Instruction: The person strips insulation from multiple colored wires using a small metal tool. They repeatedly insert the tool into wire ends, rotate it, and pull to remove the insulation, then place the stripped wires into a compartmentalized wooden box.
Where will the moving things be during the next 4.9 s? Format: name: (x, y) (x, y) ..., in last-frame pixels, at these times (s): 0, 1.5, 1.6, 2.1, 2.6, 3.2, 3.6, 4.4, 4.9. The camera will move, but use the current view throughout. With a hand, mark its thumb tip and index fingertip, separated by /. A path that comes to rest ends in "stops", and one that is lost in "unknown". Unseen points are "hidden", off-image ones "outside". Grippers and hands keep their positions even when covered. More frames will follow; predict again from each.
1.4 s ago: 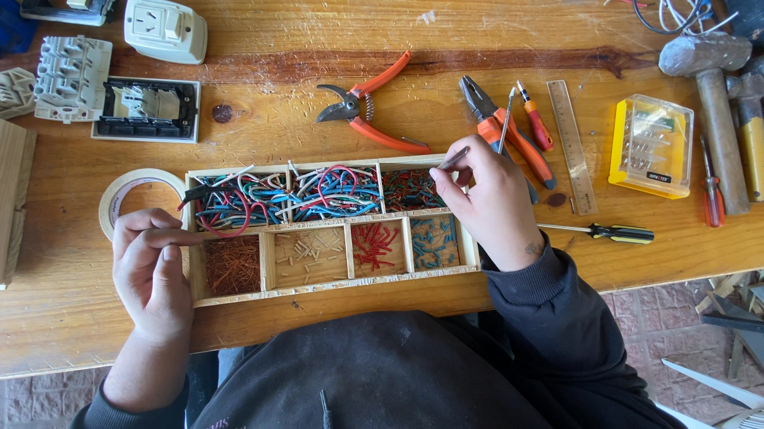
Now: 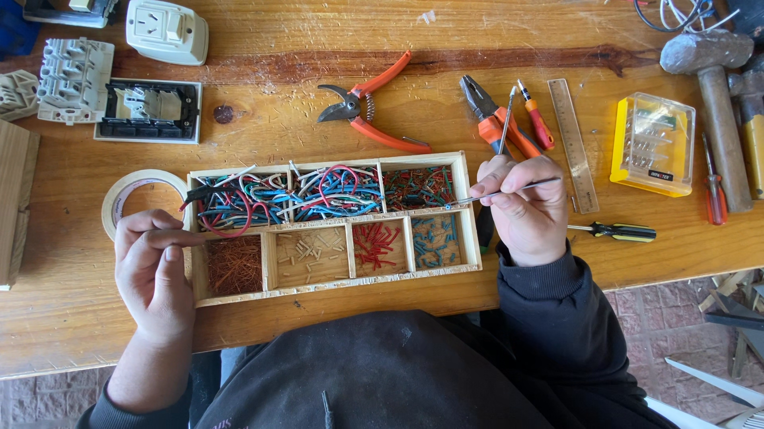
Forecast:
metal tweezers: (501, 193) (471, 168) (487, 158) (502, 177) (401, 231) (351, 189) (341, 168) (473, 126) (484, 146)
short bent white wire piece: hidden (430, 178) (436, 178) (437, 189) (340, 249) (204, 230) (226, 234) hidden hidden
left hand: (170, 245)/(199, 238) (170, 245)/(199, 236) (170, 244)/(197, 235) (165, 236)/(183, 227) (329, 291)/(316, 250) (227, 224)/(229, 218) (232, 232)/(227, 225) (266, 197)/(256, 199) (245, 176)/(247, 188)
right hand: (495, 195)/(509, 189) (456, 173)/(460, 171) (471, 163)/(480, 158) (485, 181)/(501, 173) (399, 235)/(413, 228) (364, 185)/(362, 179) (343, 171)/(335, 164) (468, 128)/(475, 116) (487, 151)/(488, 144)

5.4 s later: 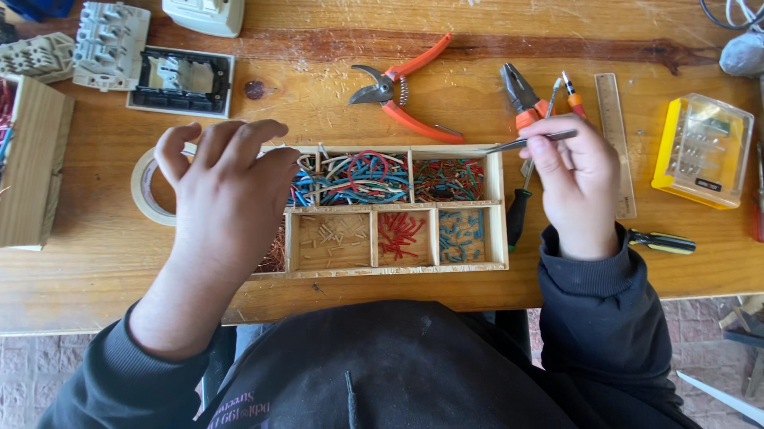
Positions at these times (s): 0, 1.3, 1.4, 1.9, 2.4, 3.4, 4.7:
metal tweezers: (528, 142) (509, 165) (510, 164) (498, 167) (486, 172) (450, 153) (487, 152)
short green wire piece: hidden hidden hidden hidden (460, 163) (392, 175) hidden
left hand: (271, 166)/(282, 181) (225, 154)/(242, 146) (225, 153)/(243, 147) (226, 153)/(244, 147) (223, 150)/(241, 146) (354, 181)/(348, 160) (303, 148)/(305, 148)
right hand: (540, 134)/(532, 133) (507, 165)/(513, 162) (513, 161)/(519, 160) (489, 168)/(490, 164) (491, 179)/(491, 173) (452, 147)/(443, 147) (485, 151)/(483, 147)

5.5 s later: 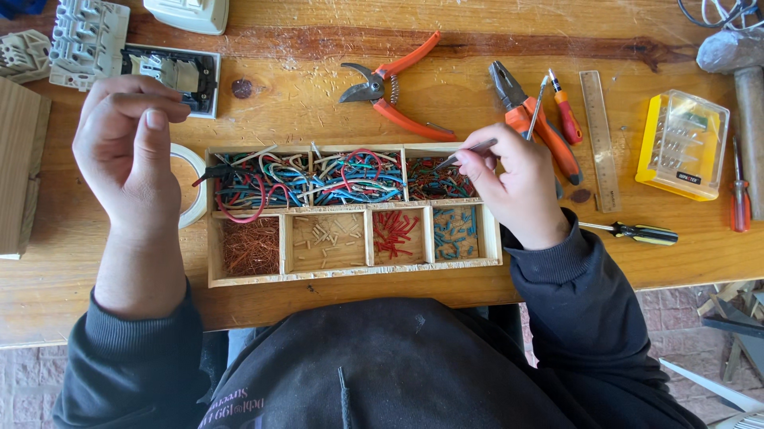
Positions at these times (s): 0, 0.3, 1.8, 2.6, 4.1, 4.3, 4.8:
metal tweezers: (466, 154) (478, 146) (466, 164) (458, 166) (480, 161) (486, 159) (480, 168)
left hand: (155, 107)/(184, 114) (168, 106)/(196, 118) (179, 109)/(201, 124) (178, 111)/(199, 126) (182, 110)/(202, 126) stops
right hand: (460, 153)/(465, 153) (477, 140)/(483, 140) (468, 156)/(471, 154) (455, 174)/(456, 165) (475, 160)/(476, 160) (484, 154)/(485, 158) (474, 166)/(472, 171)

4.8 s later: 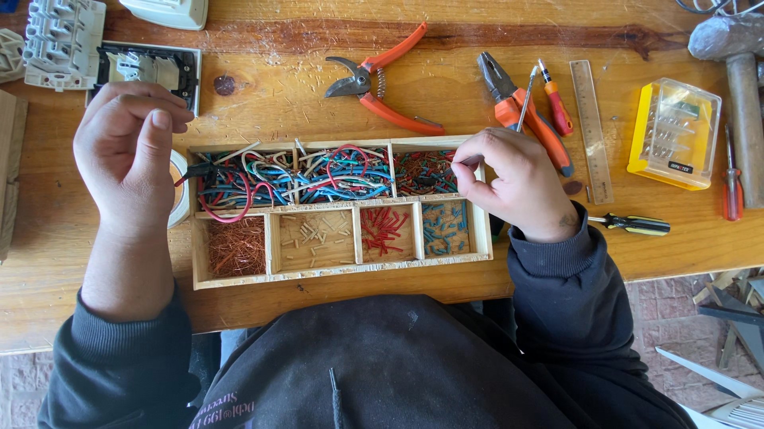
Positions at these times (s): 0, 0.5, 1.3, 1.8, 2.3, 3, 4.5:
metal tweezers: (469, 161) (474, 169) (478, 158) (480, 149) (493, 148) (476, 160) (459, 169)
right hand: (463, 159)/(461, 165) (489, 165)/(490, 164) (476, 153)/(480, 154) (472, 149)/(475, 155) (488, 148)/(493, 144) (482, 151)/(484, 148) (453, 168)/(458, 171)

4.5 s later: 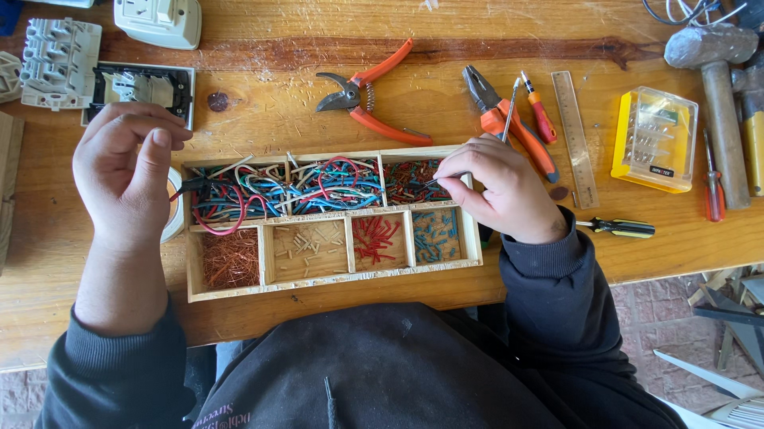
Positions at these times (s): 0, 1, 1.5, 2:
metal tweezers: (446, 178) (492, 137) (605, 146) (603, 156)
short dark blue wire piece: hidden (442, 152) (558, 146) (562, 168)
left hand: (166, 126)/(184, 142) (198, 134)/(206, 133) (105, 146)/(130, 159) (108, 136)/(137, 155)
right hand: (441, 177)/(445, 180) (506, 136)/(510, 129) (618, 138)/(625, 141) (608, 153)/(614, 156)

